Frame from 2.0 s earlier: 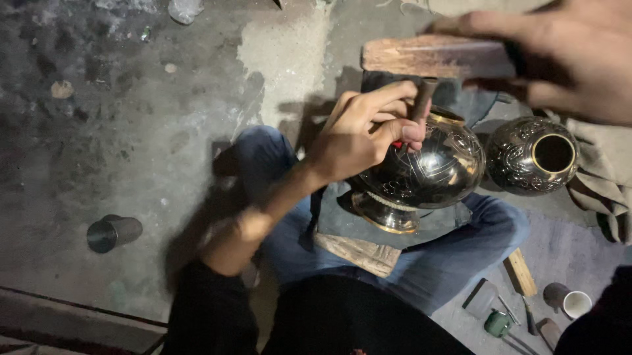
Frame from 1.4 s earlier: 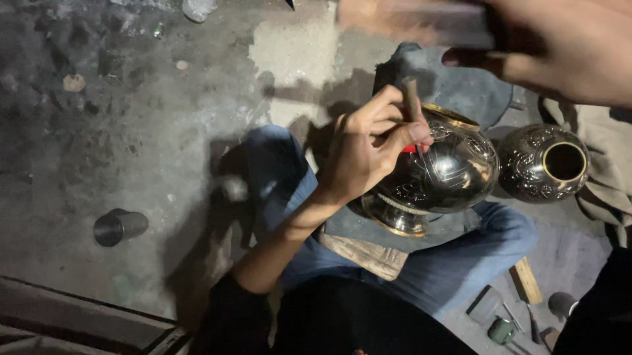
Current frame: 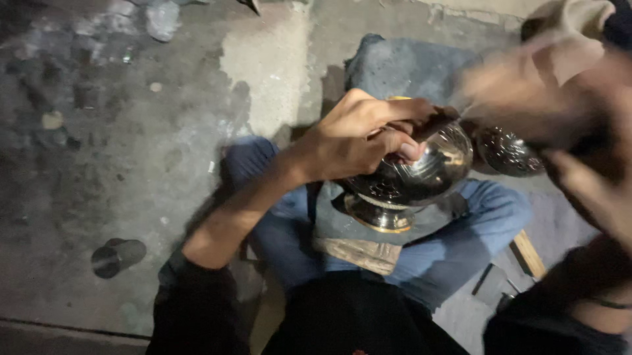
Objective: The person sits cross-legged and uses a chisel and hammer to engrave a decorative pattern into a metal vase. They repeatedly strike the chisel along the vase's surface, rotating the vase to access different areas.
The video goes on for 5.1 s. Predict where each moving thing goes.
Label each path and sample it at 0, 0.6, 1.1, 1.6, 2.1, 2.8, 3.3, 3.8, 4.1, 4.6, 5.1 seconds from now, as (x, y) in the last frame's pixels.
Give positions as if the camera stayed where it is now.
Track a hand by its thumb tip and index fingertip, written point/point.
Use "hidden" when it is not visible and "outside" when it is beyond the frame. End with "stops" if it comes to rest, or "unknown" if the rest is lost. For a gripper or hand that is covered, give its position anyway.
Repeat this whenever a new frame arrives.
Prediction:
metal engraving chisel: (429, 129) (396, 113) (399, 123) (391, 121) (402, 124) (398, 109) (393, 126) (406, 120) (406, 120) (409, 127) (409, 126)
flat wooden mallet stick: (528, 99) (553, 39) (509, 17) (408, 68) (417, 76) (564, 111) (561, 200) (597, 75) (550, 35) (458, 68) (509, 32)
left hand: (410, 134)/(431, 119) (401, 128)/(400, 121) (405, 133)/(404, 132) (399, 130)/(394, 126) (403, 129)/(403, 123) (403, 123)/(407, 116) (400, 141)/(401, 119) (407, 133)/(408, 125) (403, 130)/(405, 127) (408, 134)/(408, 127) (408, 135)/(408, 132)
right hand: (529, 147)/(539, 68) (521, 92)/(574, 16) (476, 79)/(466, 5) (475, 91)/(414, 27) (477, 69)/(444, 24) (508, 142)/(531, 78) (505, 197)/(518, 200) (535, 122)/(551, 90) (513, 98)/(503, 45) (534, 113)/(483, 38) (535, 106)/(483, 29)

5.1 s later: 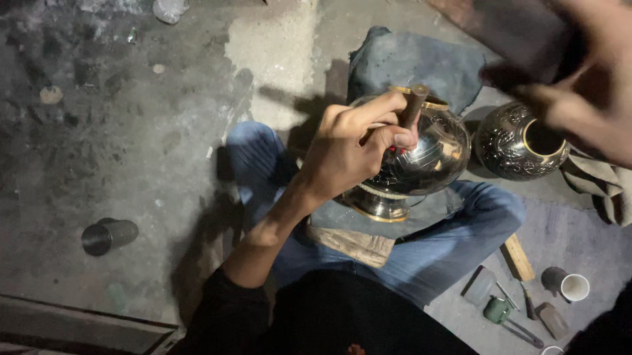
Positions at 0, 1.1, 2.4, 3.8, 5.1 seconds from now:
metal engraving chisel: (410, 118) (400, 123) (462, 177) (431, 136) hidden
flat wooden mallet stick: (513, 32) (485, 45) (588, 226) (582, 104) (423, 120)
left hand: (408, 127)/(408, 124) (403, 131)/(405, 131) (436, 170)/(479, 165) (414, 145)/(411, 146) (402, 147)/(412, 148)
right hand: (533, 106)/(488, 26) (527, 109)/(539, 24) (541, 220)/(585, 202) (547, 139)/(570, 124) (496, 99)/(445, 80)

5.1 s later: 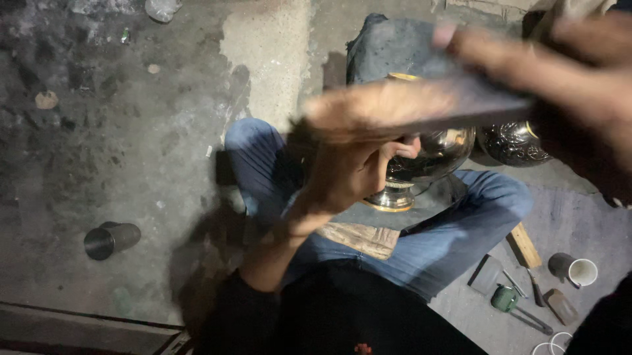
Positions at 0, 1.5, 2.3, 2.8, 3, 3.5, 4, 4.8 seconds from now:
metal engraving chisel: hidden hidden (462, 183) (446, 117) (414, 109) (431, 130) (425, 132) (392, 146)
flat wooden mallet stick: (425, 106) (515, 127) (568, 243) (549, 216) (539, 188) (545, 129) (509, 71) (407, 96)
left hand: (404, 135)/(415, 136) (419, 138)/(445, 116) (430, 162)/(493, 178) (442, 119)/(479, 113) (411, 128)/(428, 106) (413, 136)/(434, 114) (397, 138)/(423, 128) (401, 143)/(407, 142)
right hand: (500, 81)/(446, 65) (532, 149)/(526, 97) (504, 208)/(530, 217) (473, 205)/(499, 200) (486, 196)/(519, 176) (521, 158)/(551, 126) (481, 135)/(468, 55) (491, 136)/(456, 54)

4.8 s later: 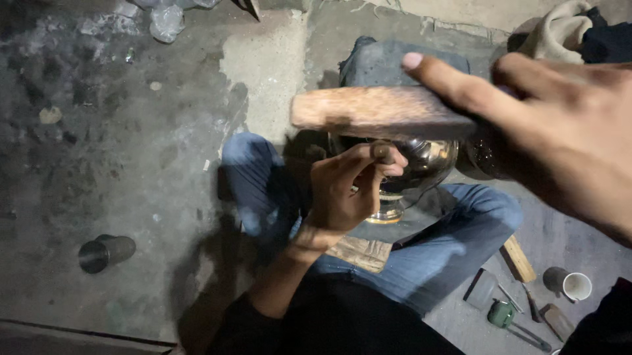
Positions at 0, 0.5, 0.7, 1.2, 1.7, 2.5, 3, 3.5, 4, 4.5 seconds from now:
metal engraving chisel: (381, 160) (390, 155) (393, 154) (401, 150) (441, 166) (450, 159) (374, 94) (365, 103) (364, 102) (377, 97)
flat wooden mallet stick: (395, 112) (388, 141) (399, 137) (485, 98) (521, 161) (502, 185) (558, 153) (425, 20) (314, 24) (412, 43)
left hand: (390, 157)/(396, 156) (389, 161)/(397, 158) (385, 158)/(399, 157) (381, 161)/(397, 150) (403, 159)/(436, 163) (416, 143)/(448, 148) (382, 113)/(381, 103) (381, 114)/(368, 105) (381, 112)/(369, 106) (389, 109)/(381, 107)
right hand: (477, 150)/(439, 74) (482, 142)/(420, 99) (499, 135)/(432, 102) (516, 152)/(509, 89) (534, 192)/(554, 163) (462, 189)/(496, 181) (508, 154)/(560, 146) (463, 41)/(473, 35) (414, 47)/(402, 33) (446, 54)/(437, 30)

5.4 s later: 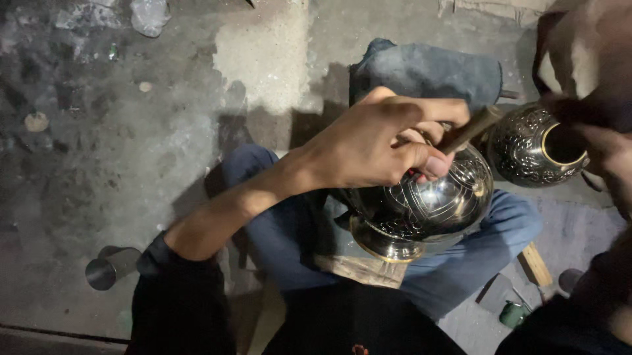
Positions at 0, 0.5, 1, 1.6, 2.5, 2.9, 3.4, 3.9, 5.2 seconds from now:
metal engraving chisel: (458, 138) (489, 200) (521, 233) (513, 244) (398, 130) (394, 132) (399, 128) (413, 131) (484, 216)
flat wooden mallet stick: (592, 69) (604, 159) (617, 255) (614, 178) (609, 61) (430, 10) (422, 20) (462, 53) (622, 252)
footed metal vase with brass rim: (421, 190) (413, 193) (408, 194) (406, 195) (421, 186) (420, 186) (420, 186) (420, 187) (409, 189)
left hand: (442, 154)/(465, 136) (455, 191)/(506, 189) (478, 227)/(549, 230) (455, 210)/(536, 235) (414, 145)/(400, 134) (408, 141)/(396, 134) (410, 142)/(403, 134) (416, 141)/(416, 139) (451, 203)/(494, 212)
right hand: (549, 127)/(535, 105) (612, 237)/(614, 208) (585, 249)/(609, 238) (601, 251)/(613, 238) (575, 106)/(565, 73) (494, 53)/(467, 18) (502, 67)/(445, 55) (517, 68)/(469, 49) (581, 246)/(608, 233)

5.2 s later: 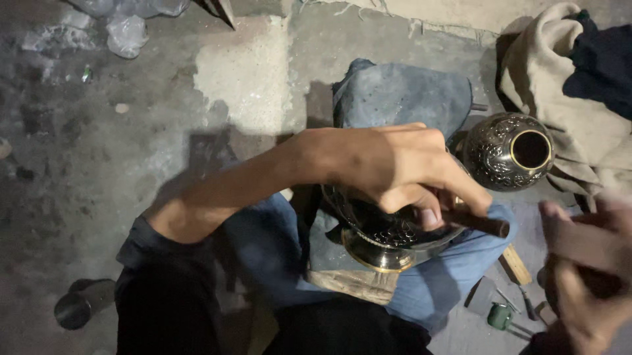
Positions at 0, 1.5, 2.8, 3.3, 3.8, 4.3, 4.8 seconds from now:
metal engraving chisel: (469, 221) (398, 148) (379, 153) (409, 155) (449, 166) (474, 223) (491, 246)
flat wooden mallet stick: (591, 247) (583, 165) (351, 77) (462, 88) (519, 155) (574, 220) (585, 256)
left hand: (437, 210)/(477, 217) (408, 162)/(418, 157) (392, 155)/(390, 160) (404, 155)/(408, 144) (430, 176)/(450, 162) (437, 205)/(485, 209) (453, 240)/(495, 244)
right hand: (555, 244)/(577, 230) (547, 192)/(548, 172) (434, 92)/(380, 55) (503, 113)/(451, 77) (527, 174)/(528, 132) (531, 225)/(559, 196) (563, 251)/(577, 239)

